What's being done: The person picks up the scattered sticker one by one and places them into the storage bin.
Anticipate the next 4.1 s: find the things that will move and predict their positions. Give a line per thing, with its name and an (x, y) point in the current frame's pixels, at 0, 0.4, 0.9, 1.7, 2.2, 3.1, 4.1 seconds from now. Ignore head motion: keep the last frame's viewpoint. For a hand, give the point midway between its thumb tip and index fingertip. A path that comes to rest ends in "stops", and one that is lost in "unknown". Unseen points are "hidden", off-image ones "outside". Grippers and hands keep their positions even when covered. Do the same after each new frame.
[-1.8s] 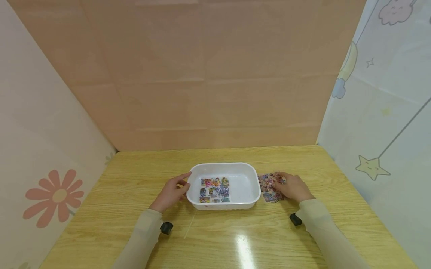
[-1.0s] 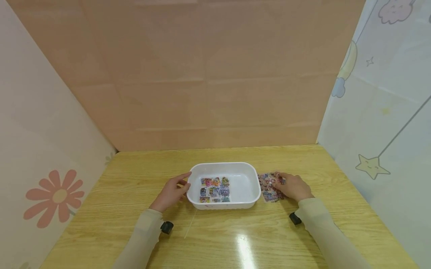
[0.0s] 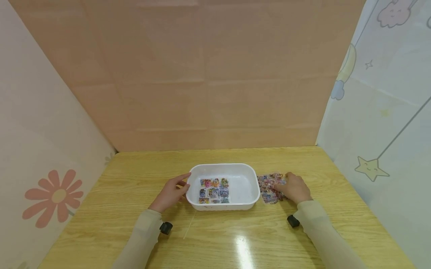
clear sticker sheet with small cartoon figures: (273, 187) (273, 187) (275, 187) (275, 184) (277, 179) (275, 173) (256, 173)
right hand: (286, 184) (285, 184) (287, 184) (289, 177) (292, 171) (292, 166) (272, 167)

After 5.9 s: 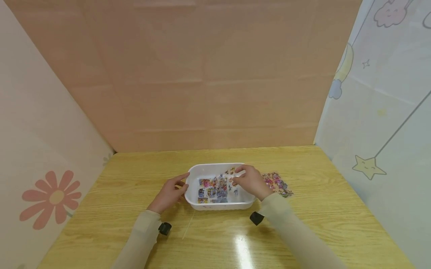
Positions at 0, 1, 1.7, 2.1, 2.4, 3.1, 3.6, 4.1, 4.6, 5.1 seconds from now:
clear sticker sheet with small cartoon figures: (224, 184) (217, 189) (212, 190) stops
right hand: (237, 177) (234, 181) (232, 186) (235, 181) (244, 175) (267, 173) (278, 178) (280, 181) stops

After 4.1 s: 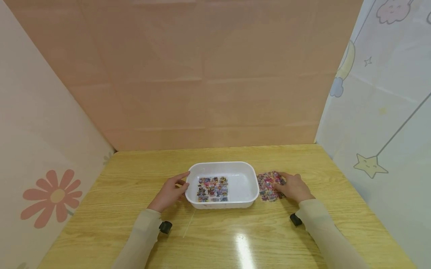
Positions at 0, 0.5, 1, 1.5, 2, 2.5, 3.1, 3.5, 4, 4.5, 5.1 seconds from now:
clear sticker sheet with pink designs: (272, 185) (271, 185) (272, 186) (271, 186) (273, 185) (273, 184) (273, 181) (274, 180) (275, 177) (275, 175) (275, 170)
right hand: (281, 180) (281, 181) (281, 181) (284, 182) (289, 184) (289, 179) (291, 175) (293, 173) (295, 171) (296, 169) (297, 166)

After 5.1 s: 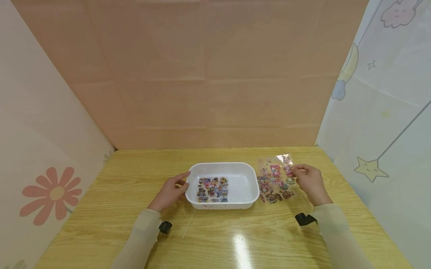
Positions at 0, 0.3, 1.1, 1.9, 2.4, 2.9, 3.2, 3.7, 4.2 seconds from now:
clear sticker sheet with pink designs: (277, 172) (273, 172) (259, 173) (243, 176) (234, 181) (226, 185) (221, 186) (216, 188) (214, 188)
right hand: (297, 168) (293, 168) (278, 169) (261, 173) (252, 177) (243, 178) (238, 179) (234, 182) (233, 185)

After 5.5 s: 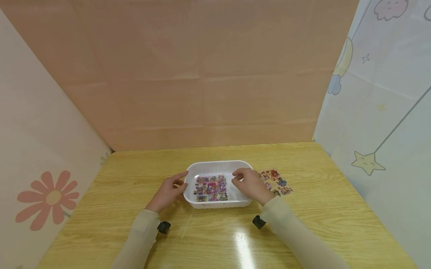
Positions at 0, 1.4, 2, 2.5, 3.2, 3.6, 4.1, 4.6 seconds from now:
right hand: (236, 180) (277, 175) (280, 176) (280, 178) (280, 178) (279, 177) (284, 175) (287, 176)

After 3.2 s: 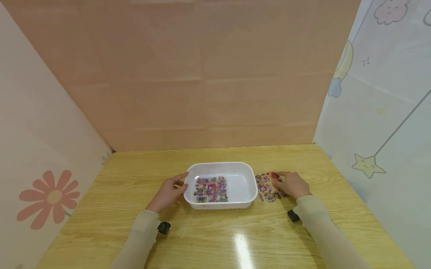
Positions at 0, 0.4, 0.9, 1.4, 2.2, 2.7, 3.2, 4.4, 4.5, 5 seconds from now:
clear sticker sheet with red cartoon characters: (271, 186) (270, 185) (271, 186) (272, 185) (273, 182) (275, 179) (277, 175) (265, 172) (263, 172) (255, 174)
right hand: (280, 180) (279, 179) (284, 177) (286, 178) (291, 174) (294, 171) (296, 167) (285, 166) (283, 166) (274, 168)

